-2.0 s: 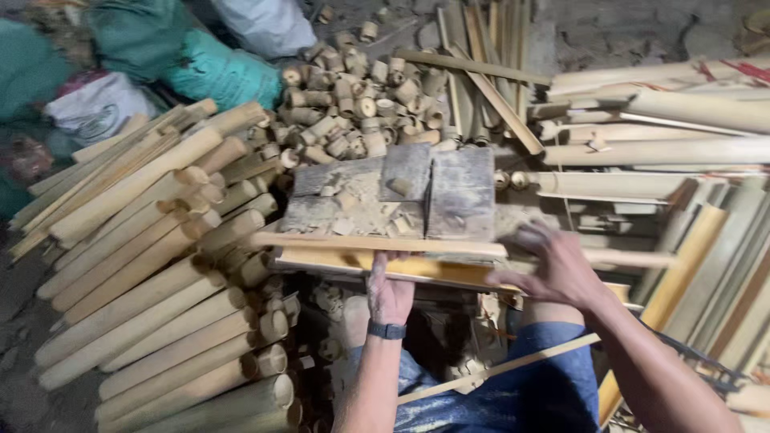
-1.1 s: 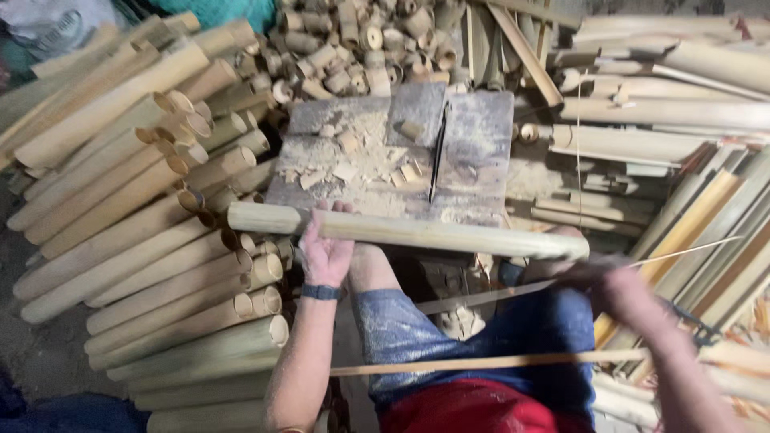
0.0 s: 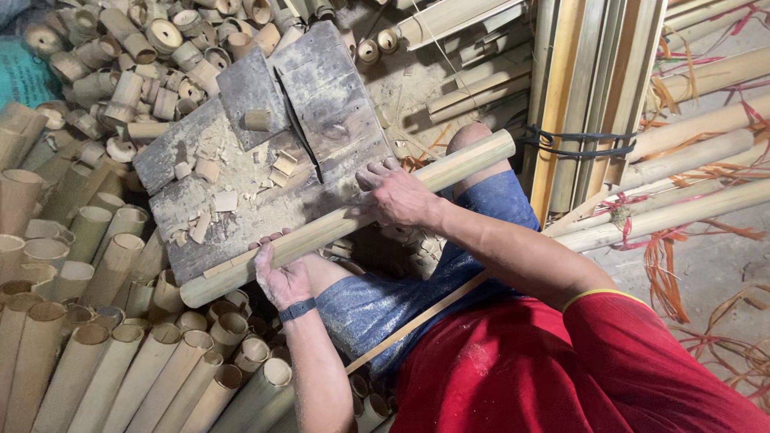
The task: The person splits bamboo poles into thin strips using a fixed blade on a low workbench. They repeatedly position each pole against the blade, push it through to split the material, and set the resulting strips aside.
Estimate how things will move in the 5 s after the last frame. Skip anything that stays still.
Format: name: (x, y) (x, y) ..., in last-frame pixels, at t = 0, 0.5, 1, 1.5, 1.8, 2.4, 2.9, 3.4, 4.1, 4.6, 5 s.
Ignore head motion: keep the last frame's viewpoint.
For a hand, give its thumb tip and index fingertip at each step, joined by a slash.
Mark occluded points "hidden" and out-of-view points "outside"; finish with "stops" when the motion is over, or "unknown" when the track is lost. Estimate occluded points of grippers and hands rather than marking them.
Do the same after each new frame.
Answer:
split bamboo half-pole: (349, 219) (346, 229) (416, 167) (493, 89) (491, 83) (486, 86) (480, 78) (478, 77) (483, 56) (339, 164) (171, 238)
thin bamboo measuring strip: (351, 208) (345, 229) (412, 162) hidden hidden hidden hidden (460, 72) (476, 69) (411, 100) (352, 129)
left hand: (268, 246)/(254, 247) (262, 262)/(249, 259) (303, 204)/(306, 195) (389, 151)/(376, 127) (386, 146)/(378, 121) (389, 153)/(376, 119) (383, 130)/(371, 100) (395, 130)/(377, 97) (395, 119)/(377, 99) (295, 237)/(289, 231) (135, 279)/(137, 268)
right hand: (364, 214)/(355, 204) (366, 229)/(369, 219) (432, 171)/(430, 155) (490, 99)/(491, 82) (484, 99)/(484, 76) (473, 107)/(467, 73) (479, 78)/(500, 67) (469, 84)/(509, 63) (476, 56)/(503, 52) (472, 62)/(473, 64) (392, 137)/(409, 143)

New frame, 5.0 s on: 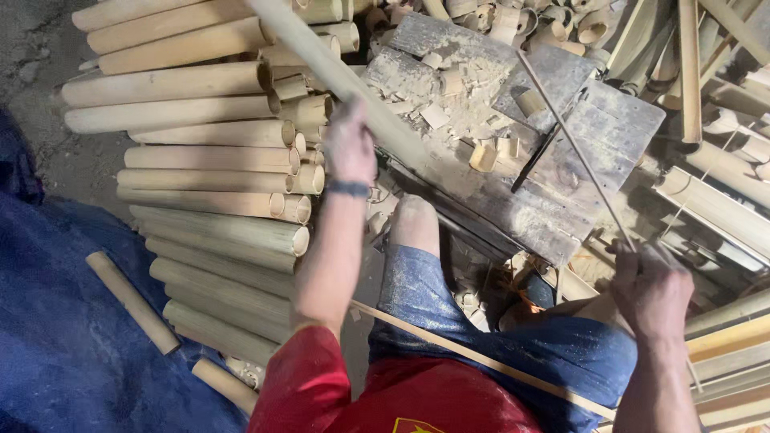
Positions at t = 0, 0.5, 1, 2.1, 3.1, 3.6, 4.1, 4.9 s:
split bamboo half-pole: (343, 84) (224, 46) stops
thin bamboo measuring strip: (608, 207) (624, 246) (719, 313) outside outside outside outside (743, 94)
stack of split bamboo halves: hidden hidden hidden (762, 409) outside outside (728, 197) outside
left hand: (353, 102)/(352, 93) (323, 44)/(316, 46) (448, 107)/(436, 82) (541, 340)/(546, 329) (537, 325)/(542, 313) (635, 339)/(649, 323) (724, 134)/(743, 117) (728, 107)/(741, 72)
right hand: (629, 249)/(627, 264) (631, 280)/(628, 290) (707, 367)/(691, 375) (721, 404)/outside (750, 407)/(735, 407) outside (731, 205)/outside (654, 189)/(679, 159)

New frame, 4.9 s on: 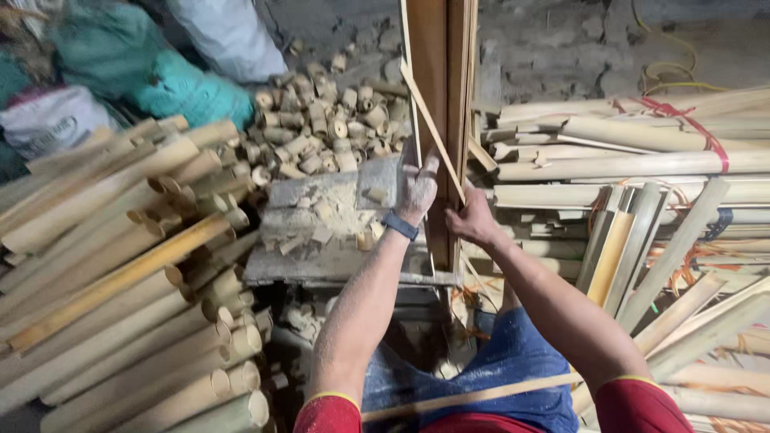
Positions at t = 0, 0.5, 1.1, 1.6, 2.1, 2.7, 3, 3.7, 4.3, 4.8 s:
thin bamboo measuring strip: (439, 144) (402, 190) (445, 274) (419, 289) (414, 302) (416, 320) (415, 321) (518, 256) hidden hidden
stack of split bamboo halves: (442, 120) (417, 137) (400, 256) (408, 294) (402, 312) (404, 325) (404, 324) (516, 261) (529, 241) (530, 230)
left hand: (434, 153)/(429, 137) (411, 156)/(410, 160) (355, 232)/(358, 230) (352, 284)/(353, 259) (351, 297)/(342, 278) (349, 308)/(344, 290) (352, 304)/(346, 292) (463, 252)/(417, 259) (468, 246)/(474, 231) (472, 239)/(474, 221)
right hand: (445, 207)/(443, 186) (438, 223)/(442, 198) (451, 280)/(442, 240) (416, 289)/(413, 282) (409, 309)/(408, 295) (419, 331)/(423, 323) (417, 341)/(428, 314) (543, 271)/(543, 252) (560, 246)/(551, 227) (556, 234)/(552, 218)

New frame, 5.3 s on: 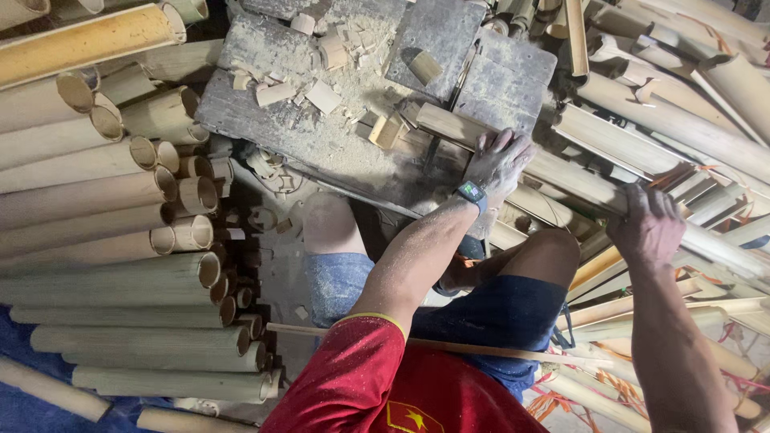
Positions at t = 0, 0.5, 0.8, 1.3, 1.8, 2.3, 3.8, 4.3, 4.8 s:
thin bamboo measuring strip: hidden (586, 176) (582, 171) hidden hidden hidden hidden hidden (590, 143)
stack of split bamboo halves: (590, 189) (587, 182) (583, 185) (578, 184) (576, 185) (579, 175) (578, 164) (580, 160) (581, 158)
left hand: (515, 173)/(534, 147) (519, 150)/(535, 135) (516, 154)/(535, 130) (510, 172)/(526, 138) (509, 170)/(513, 154) (507, 158)/(528, 123) (510, 145)/(519, 128) (505, 143)/(533, 104) (529, 192)/(525, 112)
right hand: (624, 201)/(628, 192) (618, 189)/(624, 197) (602, 197)/(614, 193) (589, 198)/(621, 204) (600, 200)/(592, 199) (590, 185)/(607, 180) (604, 175)/(602, 169) (596, 170)/(604, 161) (601, 177)/(622, 151)

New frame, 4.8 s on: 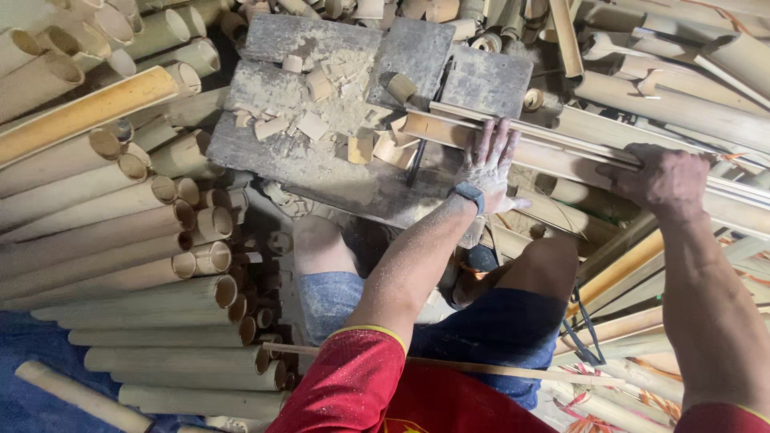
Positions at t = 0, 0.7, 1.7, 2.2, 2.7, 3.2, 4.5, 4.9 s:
thin bamboo measuring strip: (596, 149) (598, 145) hidden hidden (604, 190) (521, 176) (321, 165) (362, 160)
stack of split bamboo halves: (584, 166) (589, 163) (583, 152) (589, 157) (571, 208) (522, 185) (146, 205) (121, 224)
left hand: (528, 205)/(514, 126) (528, 188)/(518, 123) (505, 143)/(509, 127) (510, 134)/(508, 126) (394, 144)/(405, 143) (443, 230)/(426, 210) (111, 217)/(114, 213) (189, 172)/(161, 166)
right hand: (612, 184)/(633, 155) (613, 169)/(635, 158) (628, 159)/(617, 156) (609, 169)/(612, 172) (618, 238)/(630, 222) (560, 239)/(581, 244) (365, 219)/(383, 229) (390, 215)/(404, 221)

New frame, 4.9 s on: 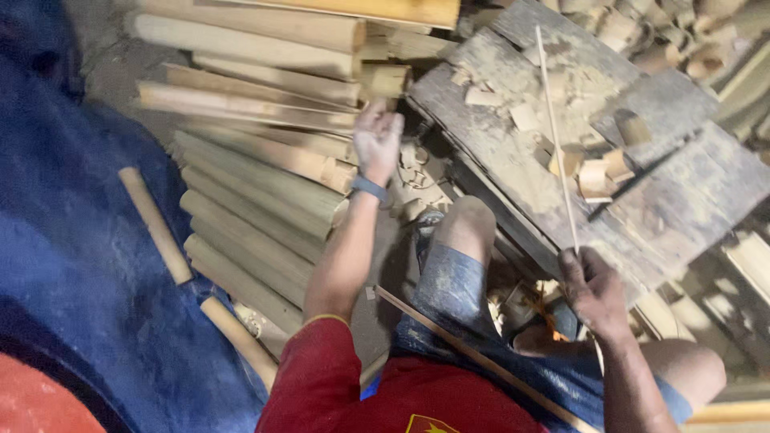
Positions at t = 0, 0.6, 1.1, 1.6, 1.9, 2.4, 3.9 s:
thin bamboo measuring strip: (565, 192) outside outside outside outside (764, 332) (634, 245)
stack of split bamboo halves: hidden outside outside outside outside outside (619, 294)
left hand: (401, 113)/(382, 94) outside outside/(593, 423) (584, 406)/(595, 396) (588, 409)/(602, 398) (703, 387)/(697, 353) (612, 299)/(612, 276)
right hand: (564, 256)/(565, 267) outside outside outside outside outside (638, 341)/(645, 334)

